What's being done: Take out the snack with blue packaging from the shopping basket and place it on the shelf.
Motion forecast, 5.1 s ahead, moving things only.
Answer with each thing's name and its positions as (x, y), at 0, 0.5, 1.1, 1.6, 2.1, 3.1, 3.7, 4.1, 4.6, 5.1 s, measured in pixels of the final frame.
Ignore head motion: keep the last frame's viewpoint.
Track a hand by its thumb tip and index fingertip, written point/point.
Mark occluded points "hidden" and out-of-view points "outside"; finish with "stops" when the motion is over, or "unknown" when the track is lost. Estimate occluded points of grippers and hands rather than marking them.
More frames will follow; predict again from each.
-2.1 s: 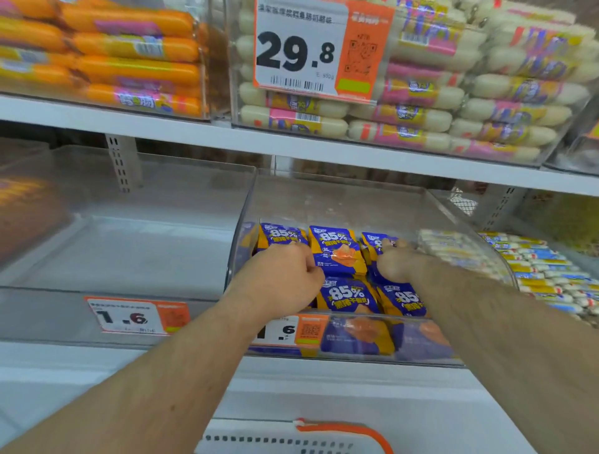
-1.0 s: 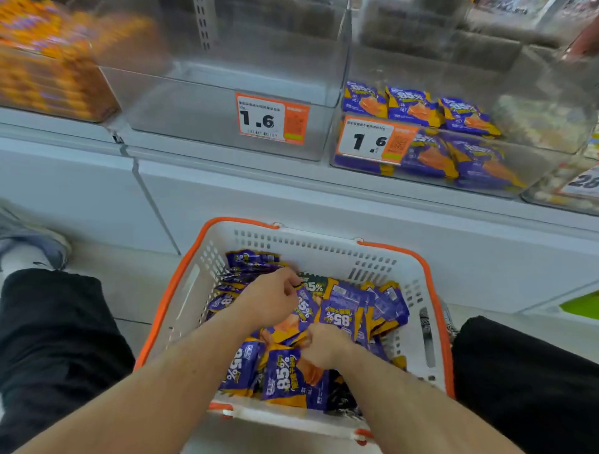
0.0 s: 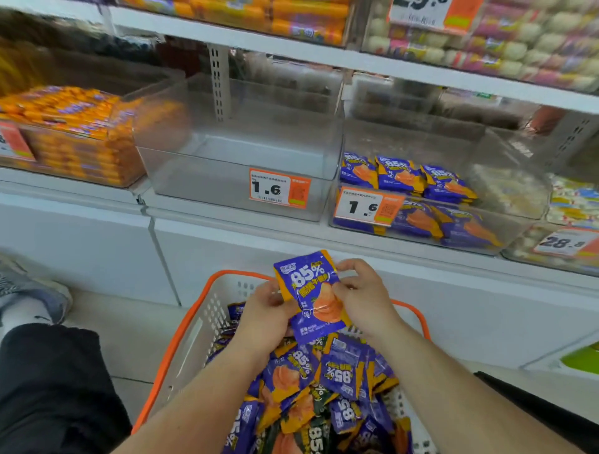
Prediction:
blue 85% snack packet: (313, 295) (387, 188) (356, 192) (353, 192) (359, 208) stops
blue 85% snack packet: (343, 369) (343, 369) (343, 369) (343, 369) (343, 369) hidden (356, 273) (421, 205) (406, 170) (402, 213)
left hand: (298, 301)/(299, 289) (355, 161)/(357, 161) (338, 168)/(323, 183) (338, 170)/(322, 182) (323, 257)/(316, 230) (312, 345)/(315, 331) (341, 290)/(353, 277) (420, 230)/(431, 216) (360, 179)/(340, 189) (358, 180)/(340, 187)
right hand: (333, 285)/(333, 271) (401, 184)/(405, 167) (372, 182)/(375, 185) (372, 180)/(379, 182) (374, 194)/(377, 184) (346, 366)/(344, 365) (355, 255)/(384, 240) (398, 191)/(420, 187) (378, 176)/(425, 157) (391, 213)/(404, 209)

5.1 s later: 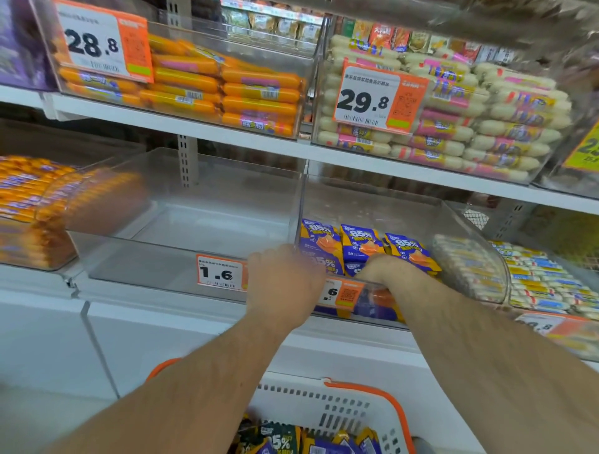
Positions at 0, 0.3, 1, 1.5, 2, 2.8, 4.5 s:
blue 85% snack packet: outside outside outside outside (313, 439) (364, 316) (426, 298)
left hand: (317, 263)/(301, 267) (316, 262)/(301, 265) (304, 429)/(296, 384) outside/(287, 452) outside/(289, 420) (343, 316)/(350, 325) (359, 306)/(358, 258)
right hand: (356, 291)/(369, 288) (364, 293)/(372, 289) (338, 421)/(338, 434) outside (338, 415)/(330, 417) (327, 344)/(363, 309) (414, 278)/(418, 271)

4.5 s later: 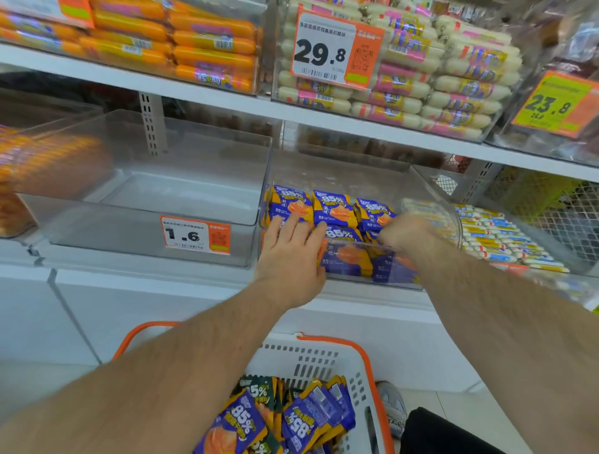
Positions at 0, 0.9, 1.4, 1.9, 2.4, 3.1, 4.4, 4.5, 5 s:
blue 85% snack packet: (388, 255) (398, 263) stops
blue 85% snack packet: (307, 418) (312, 415) (324, 423) (281, 378) (278, 303) (298, 197) (289, 201) stops
left hand: (323, 262)/(323, 217) (236, 429)/(245, 419) (252, 431)/(261, 425) (266, 389)/(256, 384) (264, 317)/(261, 313) (271, 198)/(255, 201) (275, 208)/(259, 188) (274, 208)/(261, 182) (254, 380)/(254, 347)
right hand: (379, 238)/(385, 232) (308, 451)/(298, 399) (317, 439)/(311, 438) (278, 370)/(273, 371) (254, 337)/(283, 307) (289, 188)/(307, 186) (291, 198)/(291, 189) (295, 191)/(295, 180) (296, 382)/(294, 388)

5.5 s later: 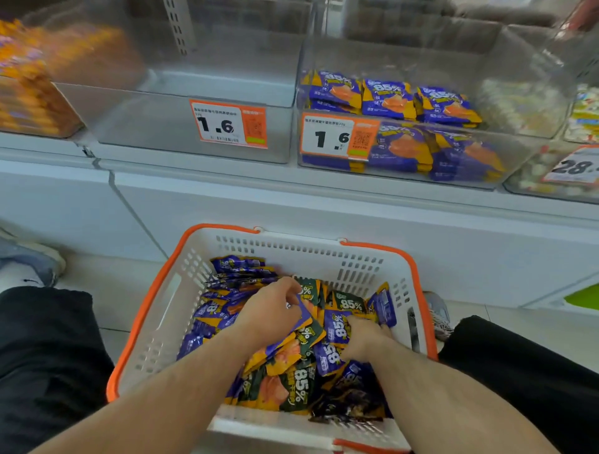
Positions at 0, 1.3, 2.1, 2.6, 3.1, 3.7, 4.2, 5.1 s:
blue 85% snack packet: (346, 328) (290, 245) (388, 28) (378, 81) (378, 97) (384, 97) stops
left hand: (295, 303)/(302, 286) (285, 237)/(294, 227) (342, 17)/(333, 4) (318, 81)/(312, 30) (323, 78)/(311, 28) (317, 100)/(312, 55) (297, 291)/(300, 267) (304, 307)/(308, 289)
right hand: (343, 356)/(348, 316) (303, 247)/(321, 212) (362, 81)/(393, 71) (360, 79)/(386, 90) (360, 90)/(386, 106) (358, 41)/(356, 49) (342, 307)/(345, 312) (366, 331)/(353, 330)

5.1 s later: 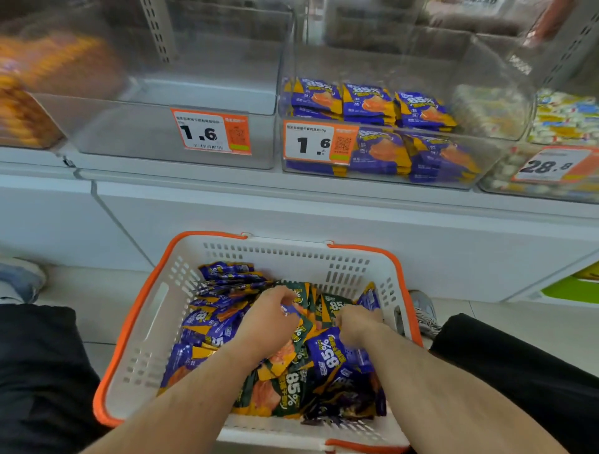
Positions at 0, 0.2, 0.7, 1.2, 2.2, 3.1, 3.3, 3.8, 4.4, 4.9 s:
blue 85% snack packet: (337, 348) (336, 304) (283, 222) (364, 97) (411, 104) (421, 108) stops
blue 85% snack packet: hidden (335, 348) (335, 348) (335, 348) (335, 348) (335, 348) (335, 348) (329, 350) (323, 334) (322, 286)
left hand: (292, 310)/(297, 292) (287, 295)/(285, 293) (277, 240)/(281, 223) (348, 97)/(365, 102) (355, 114)/(343, 114) (366, 94)/(377, 87) (349, 158)/(349, 148) (302, 277)/(308, 272) (303, 299)/(310, 294) (283, 284)/(284, 271)
right hand: (355, 331)/(342, 330) (341, 294)/(339, 294) (282, 259)/(294, 230) (347, 138)/(372, 105) (397, 112)/(415, 106) (392, 72)/(388, 88) (372, 134)/(366, 142) (315, 331)/(329, 335) (318, 342)/(330, 332) (343, 264)/(336, 261)

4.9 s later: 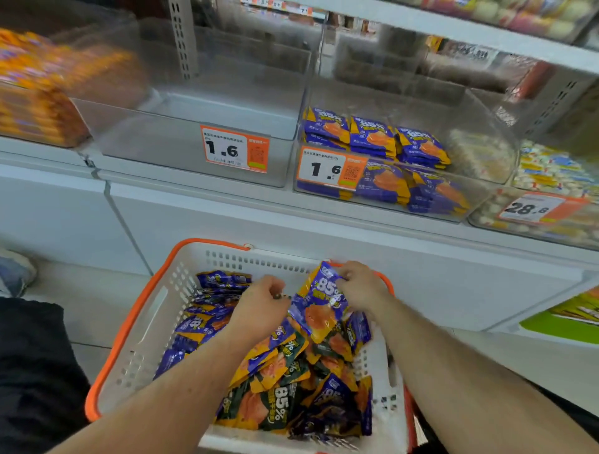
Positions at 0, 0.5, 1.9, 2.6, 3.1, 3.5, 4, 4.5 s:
blue 85% snack packet: (320, 301) (308, 264) (321, 150) stops
blue 85% snack packet: (358, 330) (358, 330) (358, 330) (358, 330) (358, 330) (351, 319) (304, 292) (305, 262)
left hand: (284, 296)/(285, 284) (293, 262)/(296, 255) (298, 143)/(287, 142) (297, 161)/(280, 121) (296, 305)/(298, 283) (293, 324)/(298, 313) (271, 291)/(285, 318) (291, 286)/(287, 265)
right hand: (340, 282)/(334, 279) (334, 226)/(351, 219) (333, 148)/(338, 157) (341, 133)/(338, 121) (344, 305)/(344, 316) (348, 330)/(354, 336) (321, 292)/(308, 284) (312, 277)/(311, 263)

